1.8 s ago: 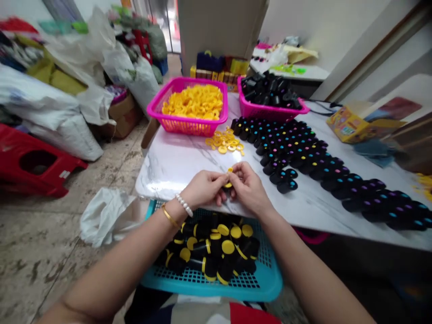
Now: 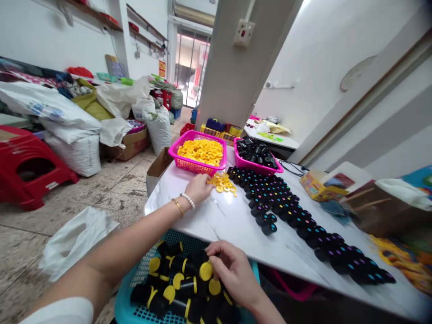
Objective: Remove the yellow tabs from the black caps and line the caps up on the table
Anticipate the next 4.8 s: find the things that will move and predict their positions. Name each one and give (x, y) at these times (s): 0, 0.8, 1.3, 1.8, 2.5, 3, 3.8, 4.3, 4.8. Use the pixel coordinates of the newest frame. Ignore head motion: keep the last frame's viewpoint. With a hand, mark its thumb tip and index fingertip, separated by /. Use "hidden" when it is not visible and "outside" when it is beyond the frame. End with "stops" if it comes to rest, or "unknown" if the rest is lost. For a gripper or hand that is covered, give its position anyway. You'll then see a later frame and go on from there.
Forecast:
black cap: (205, 278) (218, 294) stops
yellow tabbed lid: (206, 271) (218, 285) stops
black cap: hidden hidden (250, 230) (236, 236) (239, 239) (245, 243) (244, 240) (222, 270) (226, 283)
yellow tabbed lid: hidden (225, 231) (277, 244) (253, 244) (244, 238) (247, 240) (245, 237) (222, 264) (226, 275)
left hand: (214, 187)/(211, 183) (240, 232)/(237, 238) (271, 242)/(269, 230) (251, 245)/(250, 236) (252, 246)/(246, 240) (257, 231)/(253, 248) (253, 221)/(253, 245) (232, 210)/(229, 206) (246, 223)/(245, 216)
right hand: (213, 259)/(210, 260) (245, 247)/(243, 234) (289, 247)/(292, 252) (269, 240)/(263, 236) (251, 228)/(251, 234) (254, 228)/(251, 232) (250, 233)/(251, 236) (239, 261)/(237, 264) (261, 240)/(259, 233)

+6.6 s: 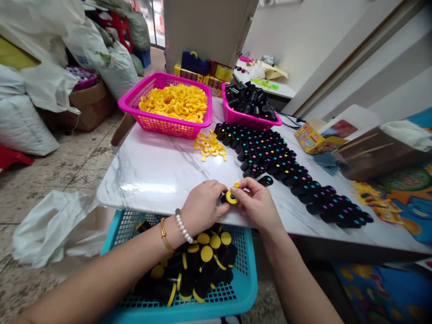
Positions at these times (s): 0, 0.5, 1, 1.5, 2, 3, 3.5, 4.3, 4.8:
black cap: (225, 197) (223, 198) (225, 197) (229, 203) (232, 205) (226, 222) hidden hidden hidden
yellow tabbed lid: (232, 196) (231, 197) (231, 194) (232, 197) (234, 200) (229, 216) hidden hidden hidden
black cap: hidden hidden hidden hidden hidden hidden (268, 176) (257, 177) (236, 197)
yellow tabbed lid: hidden hidden hidden hidden hidden hidden hidden (267, 213) (242, 200)
left hand: (229, 203)/(228, 197) (229, 203)/(224, 199) (230, 204)/(224, 197) (237, 196)/(231, 203) (239, 195)/(238, 209) (223, 187)/(222, 194) (202, 164)/(200, 165) (250, 181)/(245, 175) (235, 200)/(230, 194)
right hand: (231, 188)/(238, 191) (232, 188)/(237, 191) (230, 187)/(237, 192) (231, 190)/(235, 193) (236, 198)/(234, 188) (223, 223)/(224, 213) (232, 239)/(227, 231) (270, 212)/(269, 211) (243, 190)/(244, 195)

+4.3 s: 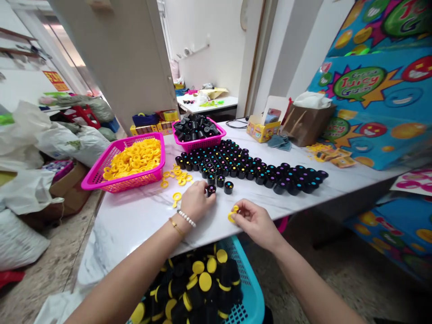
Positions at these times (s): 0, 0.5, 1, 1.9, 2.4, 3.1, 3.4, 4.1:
black cap: (211, 190) (191, 218) (193, 218) (185, 219) (194, 218) (195, 225) (191, 224) (190, 232)
yellow tabbed lid: (232, 216) (201, 217) (199, 215) (199, 213) (202, 212) (202, 215) (205, 214) (202, 220)
left hand: (213, 194)/(208, 191) (202, 218)/(197, 215) (208, 222)/(200, 220) (203, 217)/(205, 222) (203, 208)/(207, 224) (201, 206)/(206, 223) (208, 223)/(210, 219) (206, 233)/(204, 225)
right hand: (232, 214)/(234, 213) (197, 209)/(204, 212) (196, 207)/(205, 209) (198, 207)/(204, 211) (199, 211)/(204, 209) (198, 211)/(198, 212) (201, 209)/(200, 212) (197, 223)/(201, 221)

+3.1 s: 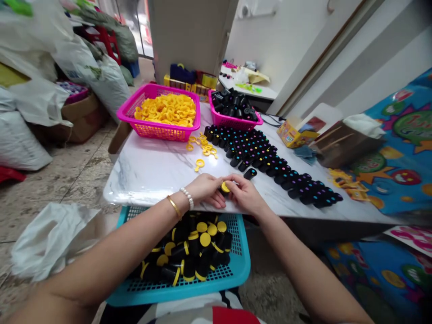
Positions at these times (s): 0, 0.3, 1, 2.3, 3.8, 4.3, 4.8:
yellow tabbed lid: (200, 164) (200, 164) (200, 164) (233, 192) (235, 179) stops
left hand: (226, 178)/(226, 194) (230, 194)/(229, 192) (225, 202)/(222, 195) (229, 174)/(233, 173) (238, 184)/(230, 180) stops
right hand: (225, 181)/(222, 182) (229, 180)/(224, 182) (221, 190)/(224, 190) (234, 216)/(231, 203) (237, 169)/(241, 176) stops

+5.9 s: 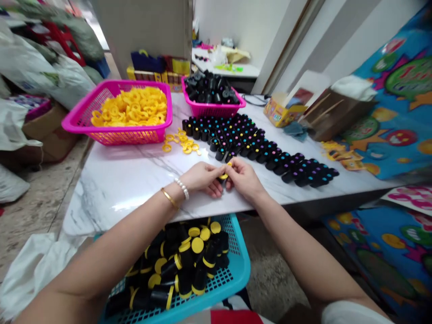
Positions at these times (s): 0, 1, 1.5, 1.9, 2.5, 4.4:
left hand: (231, 164)/(227, 182) (223, 166)/(224, 180) (214, 151)/(226, 179) (220, 159)/(226, 179) (189, 158)/(189, 159) (223, 184)/(224, 170)
right hand: (223, 163)/(228, 169) (226, 158)/(224, 168) (215, 171)/(220, 170) (217, 171)/(217, 170) (201, 206)/(194, 203) (229, 213)/(218, 210)

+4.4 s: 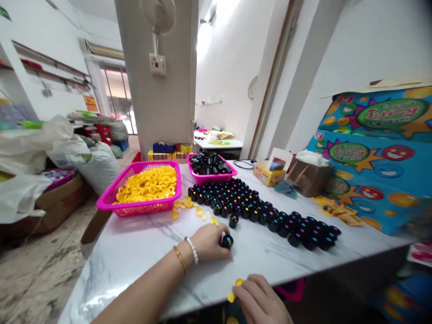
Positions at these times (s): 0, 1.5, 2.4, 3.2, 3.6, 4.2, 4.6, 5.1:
black cap: (227, 241) (229, 246) (231, 248) (235, 251) (232, 251) (234, 261) hidden hidden
yellow tabbed lid: (234, 292) (236, 248) (234, 246) (238, 245) (233, 246) (236, 258) outside hidden
yellow tabbed lid: (215, 222) (215, 222) (215, 222) (215, 222) (215, 222) (215, 222) (216, 230) (241, 242)
left hand: (230, 256)/(229, 237) (242, 264)/(231, 250) (243, 265)/(233, 252) (240, 243)/(237, 250) (235, 242)/(238, 257) (229, 262)/(231, 247) (215, 231)/(216, 231) (238, 249)/(240, 245)
right hand: (243, 297)/(230, 292) (239, 243)/(235, 242) (232, 238)/(235, 242) (240, 233)/(241, 241) (231, 246)/(231, 243) (233, 269)/(233, 258) (224, 306)/(222, 291) (240, 233)/(238, 234)

